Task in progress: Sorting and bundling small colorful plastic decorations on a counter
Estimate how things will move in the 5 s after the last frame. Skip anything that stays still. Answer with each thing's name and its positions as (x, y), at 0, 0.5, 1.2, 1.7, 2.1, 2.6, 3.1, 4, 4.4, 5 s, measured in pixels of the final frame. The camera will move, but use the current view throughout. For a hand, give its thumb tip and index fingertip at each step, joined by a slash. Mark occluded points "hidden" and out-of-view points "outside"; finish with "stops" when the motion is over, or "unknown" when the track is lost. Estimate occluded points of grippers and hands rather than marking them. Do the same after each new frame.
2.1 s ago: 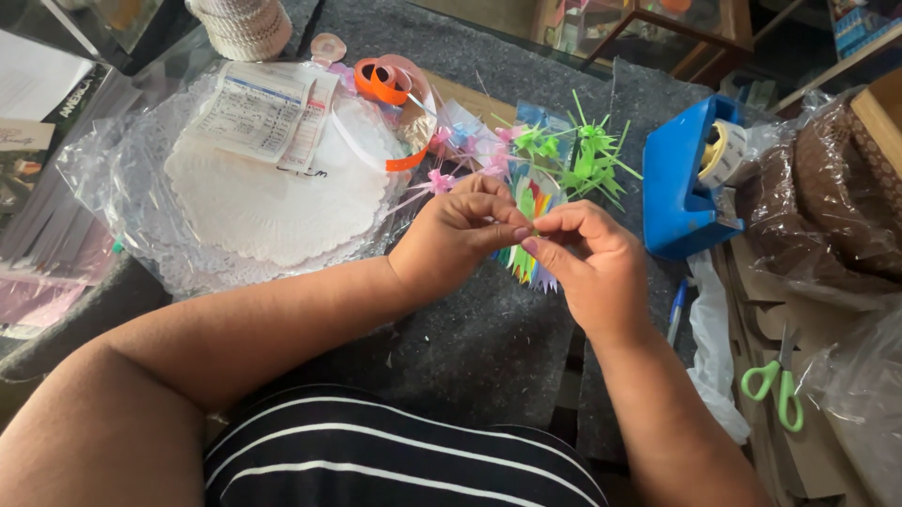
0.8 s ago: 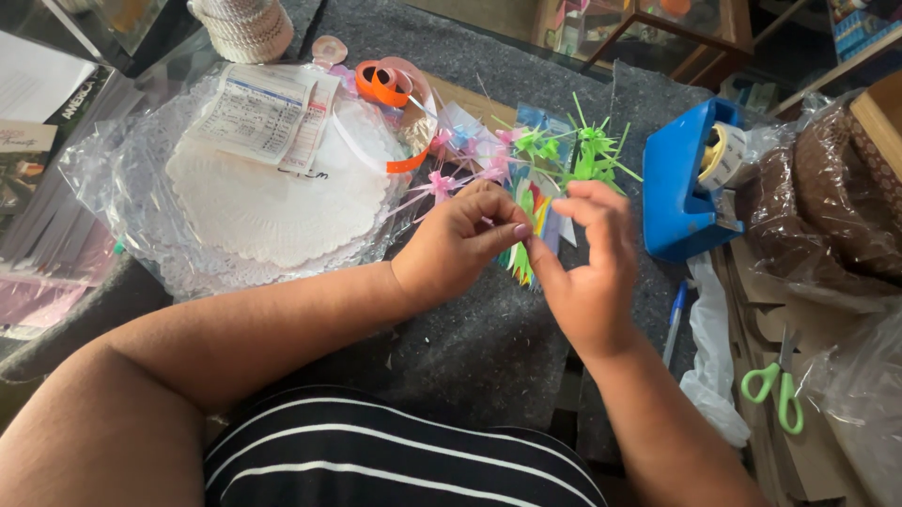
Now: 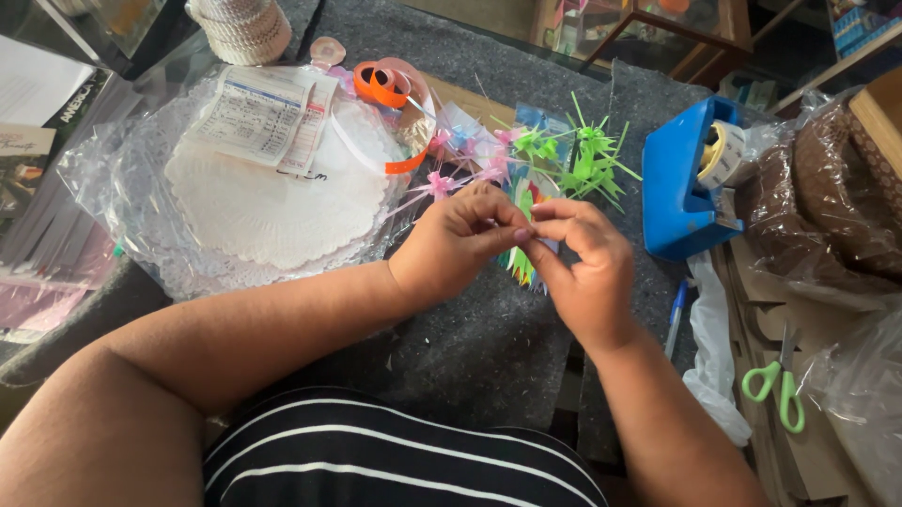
green ribbon pull bow: (520, 252) (518, 258) (517, 258) (520, 258) (522, 240) (528, 200) (522, 196) (540, 204) (527, 214) (525, 223)
left hand: (527, 231)/(524, 229) (528, 239)/(527, 236) (527, 235)/(525, 238) (532, 239)/(531, 241) (521, 220)/(519, 221) (527, 223)/(523, 222) (532, 252)/(536, 240) (527, 247)/(522, 238) (534, 247)/(538, 223) (534, 244)/(528, 229)
right hand: (517, 232)/(531, 231) (520, 231)/(524, 232) (521, 235)/(528, 254) (527, 245)/(529, 254) (530, 238)/(524, 236) (545, 220)/(572, 196) (529, 241)/(523, 241) (537, 228)/(539, 237) (531, 232)/(531, 245) (531, 241)/(534, 252)

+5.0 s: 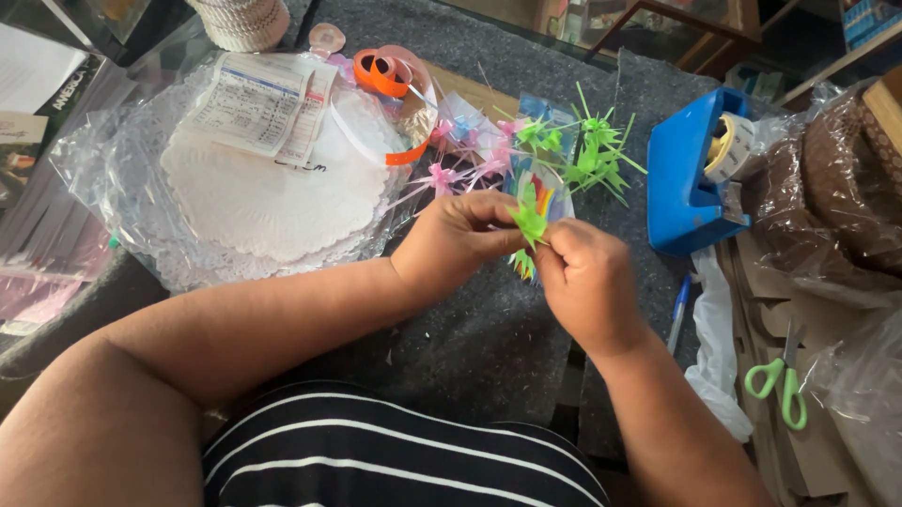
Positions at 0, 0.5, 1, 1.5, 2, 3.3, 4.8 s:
green ribbon pull bow: (528, 217) (525, 207) (515, 202) (541, 203) (521, 204) (524, 204) (512, 180)
left hand: (537, 237)/(532, 222) (539, 244)/(530, 240) (535, 229)/(521, 236) (536, 242)/(533, 226) (533, 228)/(531, 225) (532, 221)/(525, 218) (511, 197)/(511, 192)
right hand: (535, 235)/(538, 247) (528, 235)/(538, 255) (517, 243)/(529, 262) (522, 236)/(529, 255) (518, 237)/(526, 255) (506, 278)/(527, 297) (512, 253)/(513, 262)

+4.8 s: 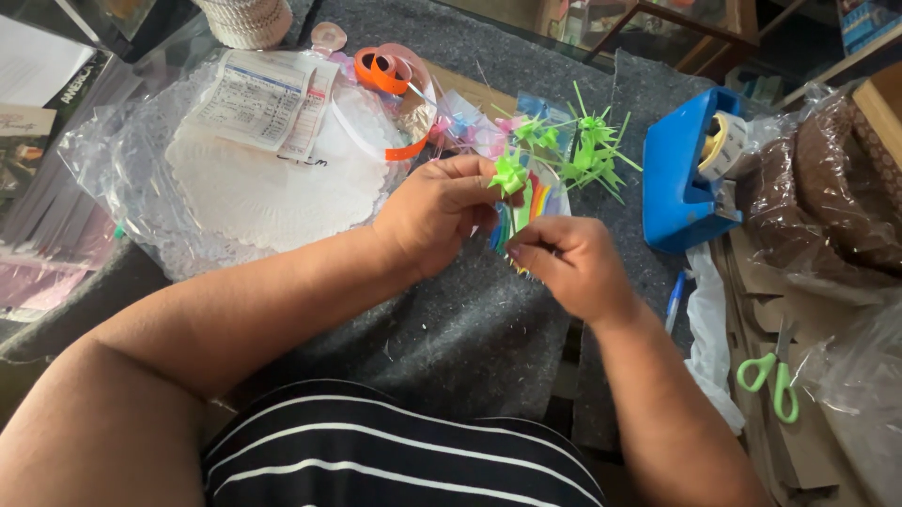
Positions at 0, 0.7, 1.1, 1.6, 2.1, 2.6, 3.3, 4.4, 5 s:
green ribbon pull bow: (509, 175) (532, 216) (533, 216) (534, 216) (536, 220) (508, 162) (519, 180) (548, 230) (528, 166)
left hand: (508, 191)/(508, 187) (533, 224)/(532, 220) (534, 220)/(536, 216) (534, 221)/(538, 218) (536, 225)/(537, 225) (512, 178)/(509, 177) (527, 195)/(527, 197) (539, 255)/(537, 250) (522, 181)/(517, 185)
right hand: (508, 247)/(510, 255) (542, 227)/(538, 220) (533, 237)/(526, 227) (527, 240)/(525, 231) (541, 236)/(536, 236) (576, 205)/(568, 198) (554, 215)/(554, 216) (591, 190)/(596, 192) (517, 236)/(526, 235)

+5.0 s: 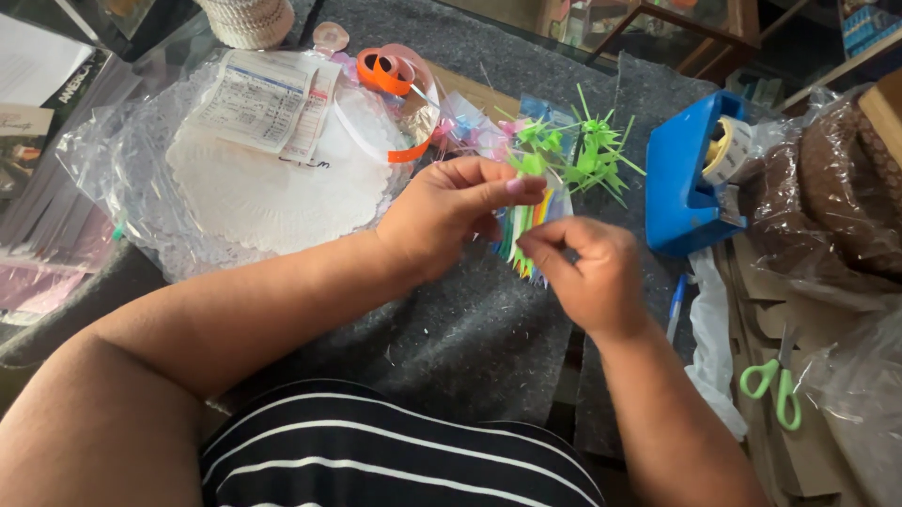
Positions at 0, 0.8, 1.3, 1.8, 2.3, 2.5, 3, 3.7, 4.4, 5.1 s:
green ribbon pull bow: (531, 168) (543, 169) (550, 169) (528, 182) (527, 248) (527, 256) (527, 256) (532, 251) (529, 261) (526, 256)
left hand: (525, 183)/(520, 186) (523, 201)/(525, 205) (520, 195)/(521, 202) (527, 197)/(521, 199) (538, 226)/(541, 222) (538, 236)/(538, 235) (533, 240)/(535, 236) (530, 237)/(531, 236) (531, 237)/(530, 245) (534, 235)/(526, 230)
right hand: (521, 238)/(529, 237) (545, 230)/(537, 204) (560, 206)/(557, 213) (514, 238)/(515, 242) (547, 224)/(542, 231) (545, 221)/(542, 228) (545, 219)/(537, 217) (550, 232)/(548, 210) (543, 229)/(535, 225) (540, 231)/(536, 229)

